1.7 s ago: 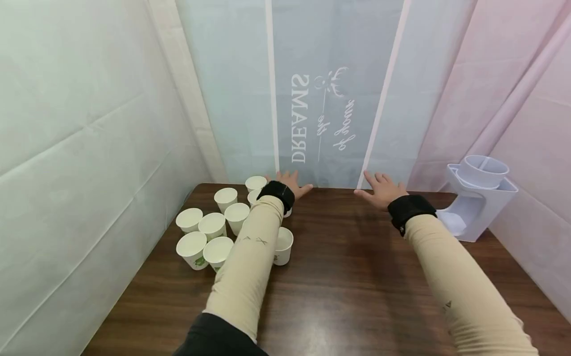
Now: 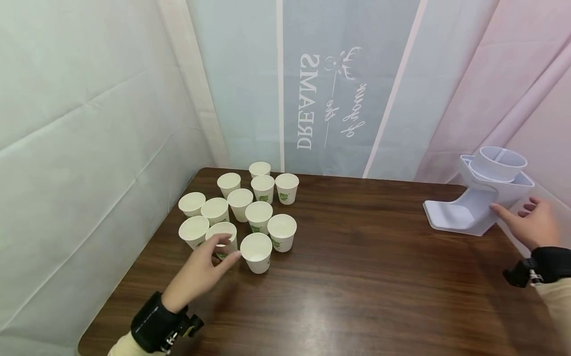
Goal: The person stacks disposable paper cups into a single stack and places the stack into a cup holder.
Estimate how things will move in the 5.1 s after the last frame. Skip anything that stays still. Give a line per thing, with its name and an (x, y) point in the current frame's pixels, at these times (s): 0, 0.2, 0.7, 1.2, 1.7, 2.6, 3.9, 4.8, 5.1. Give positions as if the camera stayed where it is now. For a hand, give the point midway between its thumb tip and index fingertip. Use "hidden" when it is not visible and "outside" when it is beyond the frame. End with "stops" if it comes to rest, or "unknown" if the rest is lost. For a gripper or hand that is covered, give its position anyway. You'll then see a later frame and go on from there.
pale blue plastic cup holder: (482, 194) (482, 194) (481, 192) (481, 193) (470, 196) (426, 198) (420, 198) stops
white paper cup with green logo: (257, 253) (257, 253) (255, 253) (256, 253) (270, 263) (309, 265) (327, 261) (332, 259) (334, 259)
left hand: (239, 246) (247, 254) (252, 250) (260, 253) (276, 266) (315, 269) (332, 267) (336, 265) (338, 265)
right hand: (527, 204) (518, 201) (516, 197) (506, 199) (495, 208) (446, 206) (439, 208) (438, 220) (402, 225)

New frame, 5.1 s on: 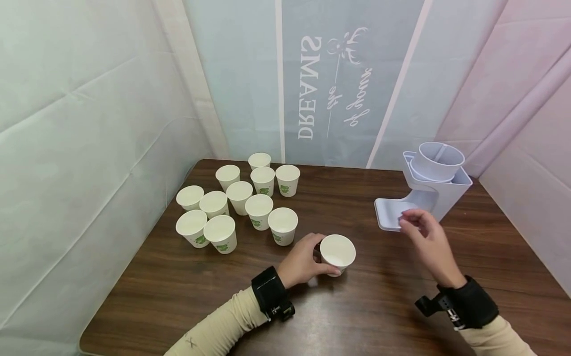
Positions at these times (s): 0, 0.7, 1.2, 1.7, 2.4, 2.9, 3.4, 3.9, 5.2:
white paper cup with green logo: (283, 225) (283, 225) (283, 225) (283, 225) (283, 225) (283, 225) (284, 224) (288, 226) (300, 224)
left hand: (341, 261) (343, 257) (339, 256) (317, 249) (277, 229) (281, 227) (288, 225) (289, 221) (305, 219)
right hand: (409, 219) (357, 249) (354, 250) stops

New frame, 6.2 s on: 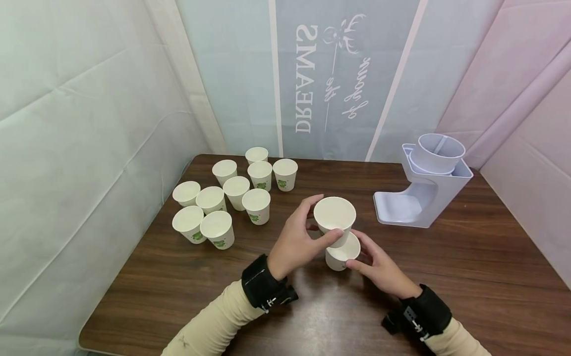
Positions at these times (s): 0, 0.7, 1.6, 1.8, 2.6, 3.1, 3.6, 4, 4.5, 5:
white paper cup with green logo: (335, 221) (341, 231) (342, 241) (343, 242) (342, 246) stops
left hand: (337, 214) (347, 226) (347, 237) (348, 238) (345, 244) (344, 244) (333, 232) (301, 224) (240, 218) (224, 223)

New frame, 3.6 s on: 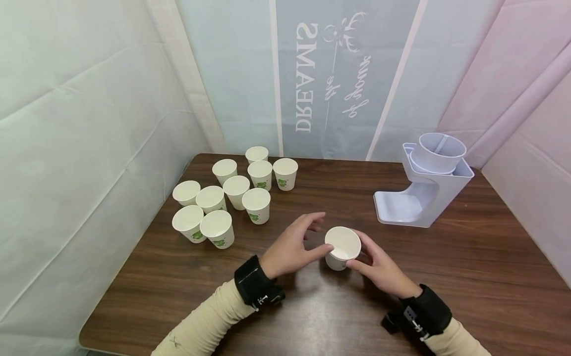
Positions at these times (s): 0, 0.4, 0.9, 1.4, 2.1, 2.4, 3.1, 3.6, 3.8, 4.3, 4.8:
white paper cup with green logo: (189, 223) (189, 223) (189, 223) (189, 223) (189, 223) (189, 224) (190, 223) (185, 224) (180, 223) (169, 218) (171, 213)
left hand: (333, 232) (301, 223) (240, 218) (224, 223) (185, 210) (185, 217) (186, 219) (181, 217) (176, 216) (166, 210) (168, 204)

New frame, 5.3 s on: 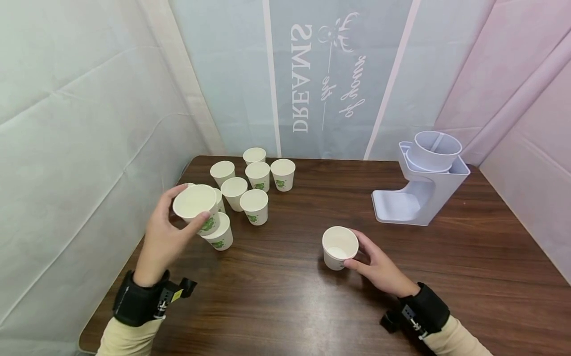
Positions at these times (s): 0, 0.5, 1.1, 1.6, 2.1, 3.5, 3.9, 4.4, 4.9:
white paper cup with green logo: (197, 209) (236, 206) (281, 204) (320, 209) (335, 214) (340, 230) (341, 236) (340, 241) (340, 244)
left hand: (198, 201) (240, 199) (288, 196) (327, 203) (344, 209) (348, 227) (348, 234) (347, 240) (346, 242)

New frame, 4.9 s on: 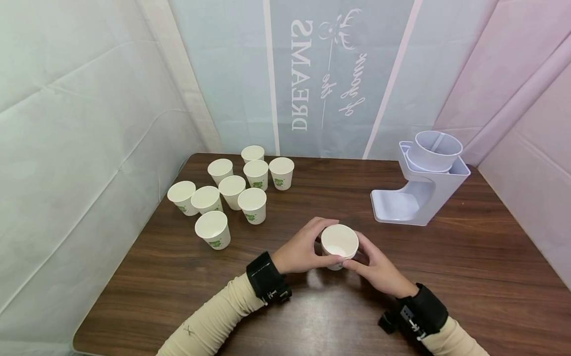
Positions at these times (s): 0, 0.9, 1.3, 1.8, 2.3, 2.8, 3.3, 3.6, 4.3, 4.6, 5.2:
left hand: (345, 243) (345, 242) (345, 242) (334, 231) (286, 216) (233, 216) (209, 221) (211, 224) (215, 224) stops

